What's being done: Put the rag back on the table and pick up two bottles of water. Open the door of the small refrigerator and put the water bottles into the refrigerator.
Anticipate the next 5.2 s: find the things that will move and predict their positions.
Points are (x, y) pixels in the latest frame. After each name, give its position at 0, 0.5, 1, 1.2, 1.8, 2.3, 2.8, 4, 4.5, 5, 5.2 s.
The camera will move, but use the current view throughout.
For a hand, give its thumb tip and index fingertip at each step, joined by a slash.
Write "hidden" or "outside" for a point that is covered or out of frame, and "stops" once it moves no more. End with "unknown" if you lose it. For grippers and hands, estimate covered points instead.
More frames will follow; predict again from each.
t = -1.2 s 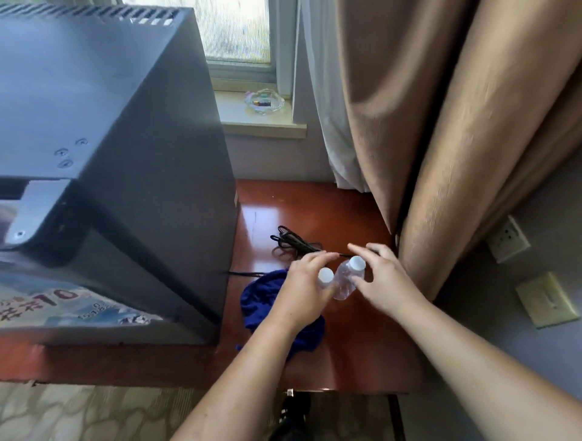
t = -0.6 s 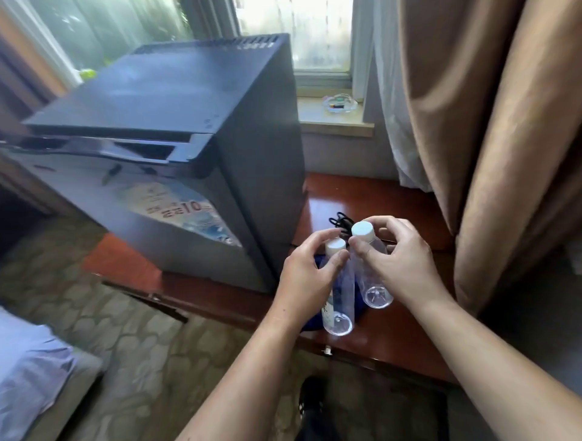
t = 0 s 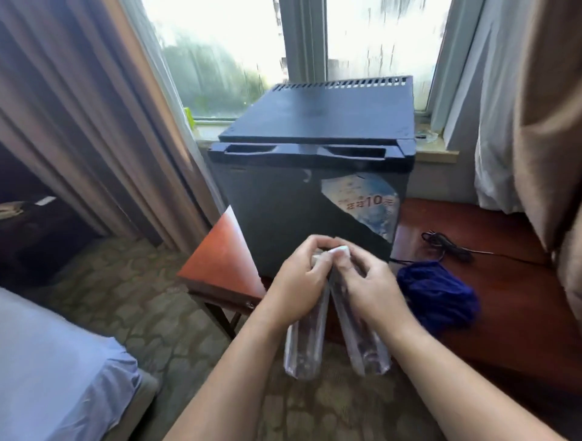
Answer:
clear plastic water bottle with white cap: (307, 326) (207, 289) (153, 203) (145, 193) (138, 196) (144, 218) (172, 236) (300, 209) (303, 207) stops
clear plastic water bottle with white cap: (358, 320) (261, 287) (199, 203) (187, 198) (171, 200) (174, 232) (205, 244) (312, 219) (321, 216) (331, 212) (332, 214)
black mini refrigerator door: (307, 218) (307, 218) (319, 208) (319, 212) (289, 245) (305, 307) (370, 309) stops
left hand: (335, 250)/(343, 248) (249, 219)/(261, 224) (200, 162)/(210, 172) (191, 158)/(208, 168) (185, 166)/(193, 171) (189, 185)/(212, 189) (220, 204)/(237, 202) (308, 216)/(313, 215) unknown
right hand: (337, 251)/(331, 240) (250, 214)/(253, 204) (197, 151)/(206, 145) (199, 145)/(210, 152) (174, 169)/(187, 177) (141, 214)/(214, 199) (219, 232)/(241, 221) (310, 226)/(323, 218) unknown

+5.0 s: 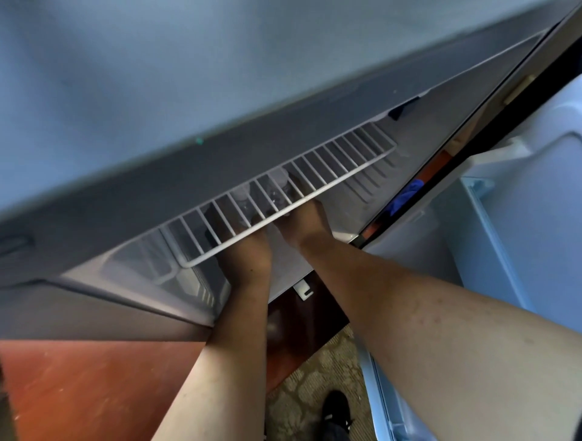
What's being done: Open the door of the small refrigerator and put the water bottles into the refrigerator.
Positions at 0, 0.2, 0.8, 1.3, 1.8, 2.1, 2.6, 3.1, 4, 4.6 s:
black mini refrigerator door: (496, 268) (496, 268) (496, 268) (496, 268) (496, 268) (496, 268) (496, 268) (496, 268) (360, 280) (333, 235)
left hand: (249, 214)/(231, 209) (252, 213)/(225, 199) (249, 219)/(215, 209) (254, 222)/(221, 213) (255, 230)/(218, 221) (262, 262)/(229, 253) (304, 318)/(304, 297) unknown
right hand: (264, 208)/(276, 193) (267, 212)/(282, 200) (273, 218)/(289, 198) (274, 219)/(287, 202) (276, 219)/(290, 199) (287, 238)/(299, 216) (353, 275)/(355, 262) unknown

